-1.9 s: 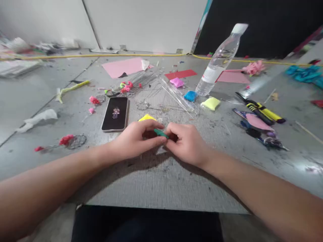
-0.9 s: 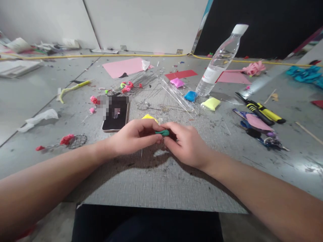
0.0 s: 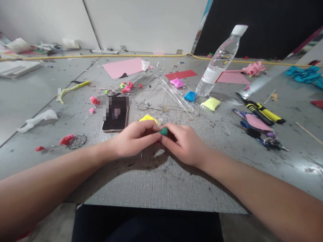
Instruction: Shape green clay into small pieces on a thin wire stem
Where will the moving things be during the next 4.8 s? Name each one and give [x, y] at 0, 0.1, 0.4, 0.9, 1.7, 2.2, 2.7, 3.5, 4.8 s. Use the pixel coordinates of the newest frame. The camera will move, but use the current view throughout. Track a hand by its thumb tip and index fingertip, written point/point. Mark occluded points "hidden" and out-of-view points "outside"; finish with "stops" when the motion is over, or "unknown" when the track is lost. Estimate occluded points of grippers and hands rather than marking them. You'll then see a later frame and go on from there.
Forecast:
green clay lump: [164, 132] [164, 131] [164, 130] [161, 132] [160, 135] [157, 129] [157, 133] [142, 112] [143, 127]
bright yellow clay packet: [148, 119] [148, 119] [148, 119] [148, 119] [148, 119] [148, 119] [148, 119] [150, 124] [154, 130]
left hand: [162, 135]/[157, 141] [164, 134]/[156, 142] [164, 135]/[159, 144] [162, 135]/[152, 143] [161, 132]/[162, 142] [159, 132]/[155, 127] [158, 143]/[173, 131] [153, 134]/[156, 116] [158, 138]/[155, 132]
right hand: [159, 136]/[162, 140] [162, 136]/[158, 138] [167, 133]/[153, 127] [160, 143]/[152, 125] [161, 136]/[156, 136] [166, 133]/[157, 130] [160, 134]/[169, 138] [164, 131]/[161, 129] [164, 126]/[165, 131]

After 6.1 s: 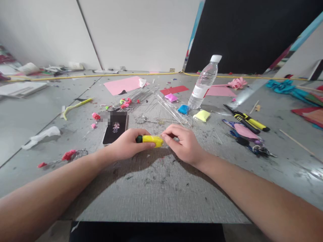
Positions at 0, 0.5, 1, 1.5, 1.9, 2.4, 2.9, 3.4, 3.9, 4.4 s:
bright yellow clay packet: [153, 141] [154, 141] [154, 142] [154, 144] [155, 144] [154, 143] [153, 136] [152, 134] [158, 139] [155, 143]
left hand: [156, 144]/[150, 146] [157, 144]/[150, 146] [157, 148]/[150, 149] [158, 148]/[149, 150] [157, 148]/[153, 150] [157, 149]/[152, 149] [155, 143]/[155, 140] [153, 141]/[154, 129] [153, 138]/[153, 138] [151, 139]/[153, 142]
right hand: [164, 135]/[163, 141] [164, 134]/[164, 139] [164, 137]/[166, 143] [164, 141]/[168, 145] [164, 141]/[168, 144] [163, 140]/[168, 145] [164, 140]/[165, 140] [165, 136]/[162, 138] [165, 135]/[165, 137] [162, 141]/[164, 145]

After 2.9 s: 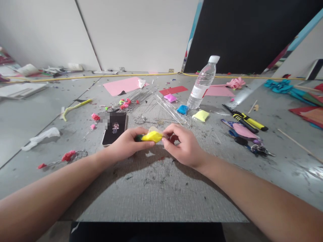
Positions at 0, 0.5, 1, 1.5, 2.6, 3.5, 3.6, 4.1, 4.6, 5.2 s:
green clay lump: [138, 138] [133, 136] [135, 137] [137, 140] [138, 142] [148, 137] [151, 144] [156, 149] [157, 147] [156, 140]
bright yellow clay packet: [152, 136] [152, 134] [158, 139] [155, 143] [152, 152] [167, 101] stops
left hand: [155, 144]/[155, 141] [153, 141]/[153, 129] [153, 139]/[152, 138] [151, 139]/[153, 142] [153, 144]/[153, 149] [153, 140]/[156, 137] [154, 143]/[157, 146] [157, 144]/[152, 159] [157, 152]/[151, 148] [158, 146]/[158, 144]
right hand: [163, 140]/[164, 140] [165, 137]/[162, 138] [164, 135]/[164, 137] [161, 141]/[164, 145] [157, 145]/[161, 150] [157, 142]/[157, 137] [151, 154]/[152, 142] [152, 155]/[154, 150] [155, 153]/[149, 145] [160, 140]/[155, 142]

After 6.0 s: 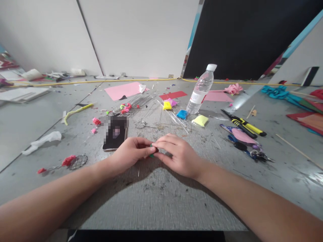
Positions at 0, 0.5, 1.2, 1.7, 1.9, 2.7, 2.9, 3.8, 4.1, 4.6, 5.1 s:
green clay lump: [152, 153] [152, 152] [152, 155] [151, 146] [148, 146] [143, 144] [141, 141] [141, 139] [141, 140] [142, 140] [146, 138]
left hand: [157, 151]/[157, 150] [155, 153]/[158, 152] [158, 149]/[161, 150] [154, 146]/[156, 140] [151, 146]/[155, 141] [149, 147]/[151, 148] [145, 145]/[148, 146] [147, 139]/[147, 144] [148, 140]/[147, 145] [148, 139]/[148, 146] [146, 140]/[151, 138]
right hand: [155, 154]/[151, 149] [154, 154]/[154, 149] [157, 150]/[156, 155] [164, 137]/[168, 146] [159, 143]/[160, 147] [157, 153]/[159, 155] [161, 146]/[158, 146] [150, 157]/[153, 159] [156, 147]/[157, 150] [152, 159]/[155, 153] [155, 147]/[161, 152]

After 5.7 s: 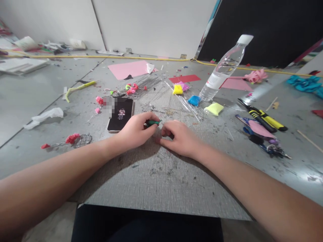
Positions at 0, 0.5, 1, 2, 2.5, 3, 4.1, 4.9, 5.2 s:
green clay lump: [152, 123] [154, 124] [158, 126] [151, 126] [149, 124] [151, 127] [158, 130] [156, 130] [156, 132]
left hand: [154, 125]/[159, 124] [156, 127]/[160, 126] [159, 130]/[163, 125] [155, 129]/[158, 129] [153, 128]/[156, 128] [155, 129]/[158, 129] [164, 133]/[164, 131] [163, 134]/[163, 133] [162, 136]/[163, 137]
right hand: [158, 139]/[165, 138] [164, 125]/[165, 132] [164, 129]/[163, 131] [176, 118]/[178, 123] [169, 131]/[165, 132] [167, 132]/[162, 134] [168, 133]/[164, 136] [166, 134]/[166, 137] [166, 137]/[167, 142]

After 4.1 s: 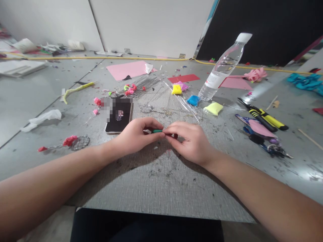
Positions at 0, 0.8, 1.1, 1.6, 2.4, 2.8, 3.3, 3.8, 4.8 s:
green clay lump: [157, 131] [155, 131] [155, 133] [152, 128] [154, 132] [151, 127] [152, 126] [155, 128] [153, 129]
left hand: [163, 134]/[163, 132] [162, 135]/[162, 135] [161, 137]/[162, 138] [158, 131]/[160, 130] [158, 136]/[160, 136] [157, 131]/[159, 129] [159, 128]/[161, 128] [161, 135]/[161, 128] [164, 132]/[150, 136]
right hand: [166, 135]/[163, 137] [165, 135]/[165, 138] [165, 138]/[166, 143] [173, 125]/[177, 134] [169, 134]/[171, 138] [169, 126]/[173, 131] [167, 131]/[163, 132] [164, 134]/[163, 135] [162, 132]/[171, 134]

